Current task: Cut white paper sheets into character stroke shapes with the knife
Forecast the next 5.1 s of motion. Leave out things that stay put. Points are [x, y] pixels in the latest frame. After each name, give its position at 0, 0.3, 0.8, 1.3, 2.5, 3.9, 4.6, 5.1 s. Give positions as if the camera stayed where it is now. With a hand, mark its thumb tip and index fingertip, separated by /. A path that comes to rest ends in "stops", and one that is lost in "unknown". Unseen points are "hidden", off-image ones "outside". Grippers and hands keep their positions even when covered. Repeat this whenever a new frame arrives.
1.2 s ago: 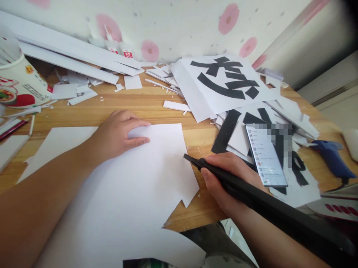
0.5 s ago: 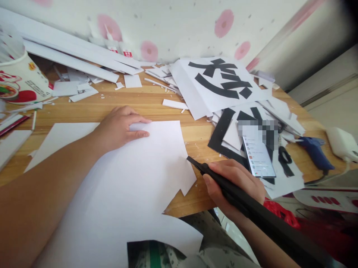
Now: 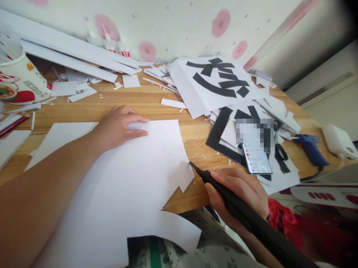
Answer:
black utility knife: [246, 214] [253, 225] [298, 225] [237, 183] [226, 179] [240, 186] [247, 201] [249, 220]
left hand: [147, 129]/[147, 121] [147, 129]/[145, 121] [151, 136]/[149, 126] [158, 146]/[170, 147] [160, 147]/[172, 148] [159, 146]/[175, 148] stops
right hand: [212, 185]/[210, 175] [225, 201]/[226, 191] [243, 188]/[246, 184] [200, 161]/[198, 157] [193, 160]/[190, 157] [203, 168]/[200, 161] [207, 177]/[205, 169] [210, 186]/[209, 179]

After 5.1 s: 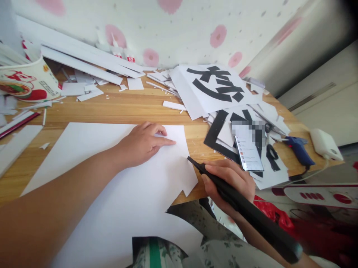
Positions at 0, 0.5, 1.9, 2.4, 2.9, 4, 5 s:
black utility knife: [239, 203] [247, 219] [181, 116] [183, 117] [185, 122] [211, 140] [234, 174]
left hand: [159, 142]/[174, 144] [160, 142]/[173, 143] [139, 151]/[146, 137] [140, 151]/[145, 136] [142, 150]/[148, 133] stops
right hand: [207, 177]/[206, 170] [213, 189]/[213, 181] [156, 123]/[157, 121] [157, 124]/[157, 121] [161, 129]/[159, 125] [184, 141]/[183, 138] [206, 165]/[202, 159]

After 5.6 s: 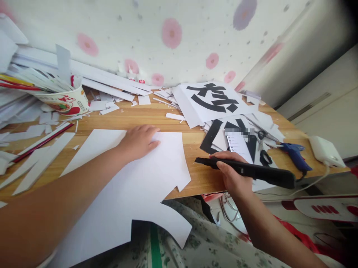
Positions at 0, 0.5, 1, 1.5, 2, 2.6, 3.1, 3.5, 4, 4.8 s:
large white sheet with notched edges: [126, 190] [122, 186] [109, 195] [103, 208] [117, 190] [130, 187] stops
black utility knife: [244, 169] [234, 154] [211, 160] [231, 157] [248, 134] [203, 145] [201, 144] [198, 147] [201, 149] [207, 154]
left hand: [158, 141]/[158, 132] [165, 129]/[151, 131] [153, 115]/[132, 124] [154, 127]/[127, 131] [163, 120]/[151, 125] [168, 143]/[165, 133] stops
right hand: [217, 162]/[217, 159] [204, 152]/[202, 150] [188, 171]/[198, 174] [208, 161]/[205, 162] [206, 125]/[211, 122] [179, 144]/[180, 139] [178, 144]/[178, 139] [176, 147]/[176, 144] [180, 148]/[178, 145] [186, 153]/[182, 148]

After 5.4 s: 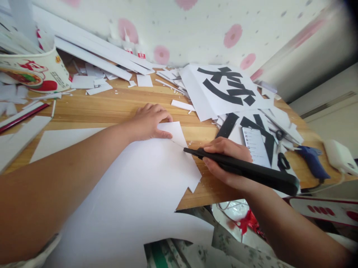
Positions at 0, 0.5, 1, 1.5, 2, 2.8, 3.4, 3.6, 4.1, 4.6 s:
large white sheet with notched edges: [126, 193] [126, 193] [126, 193] [122, 209] hidden hidden hidden hidden hidden hidden
black utility knife: [241, 167] [253, 187] [267, 216] [298, 176] [301, 212] [276, 197] [308, 226] [300, 237] [288, 181] [309, 203]
thin pointed white sliver: hidden hidden hidden hidden hidden [211, 173] [209, 147] [208, 137] [206, 101] [230, 95]
left hand: [172, 136]/[169, 123] [171, 135]/[168, 122] [171, 135]/[167, 123] [179, 130]/[161, 123] [206, 127]/[146, 115] unknown
right hand: [205, 159]/[205, 156] [216, 172]/[216, 168] [225, 190]/[228, 186] [242, 171]/[243, 171] [249, 263]/[227, 217] [238, 208]/[230, 197] unknown

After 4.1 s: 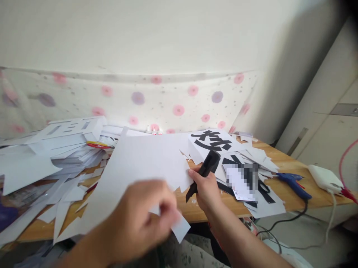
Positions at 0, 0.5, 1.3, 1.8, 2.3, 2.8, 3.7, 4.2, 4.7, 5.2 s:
large white sheet with notched edges: [140, 167] [136, 161] [114, 171] [127, 177] [133, 174] [139, 178] [142, 175] [140, 175] [138, 172] [109, 172]
black utility knife: [204, 173] [204, 175] [217, 197] [204, 225] [204, 220] [199, 214] [171, 205] [168, 207] [180, 202] [183, 195]
thin pointed white sliver: [185, 155] [190, 152] [197, 174] [202, 187] stops
left hand: [173, 209]/[166, 218] [175, 195]/[166, 201] [157, 179]/[156, 178] [158, 184]/[155, 189] [163, 184]/[158, 187] [164, 186]/[162, 198] [156, 195]/[154, 220] [151, 200]/[146, 224] [148, 202]/[145, 226] [155, 206]/[154, 223]
right hand: [188, 169]/[192, 172] [191, 169]/[195, 172] [195, 179]/[196, 172] [194, 210]/[185, 194] [212, 243]/[195, 199] [189, 223]/[185, 192] [171, 211]/[168, 210] [168, 214]/[166, 211] [178, 208]/[180, 204] [168, 193]/[169, 191]

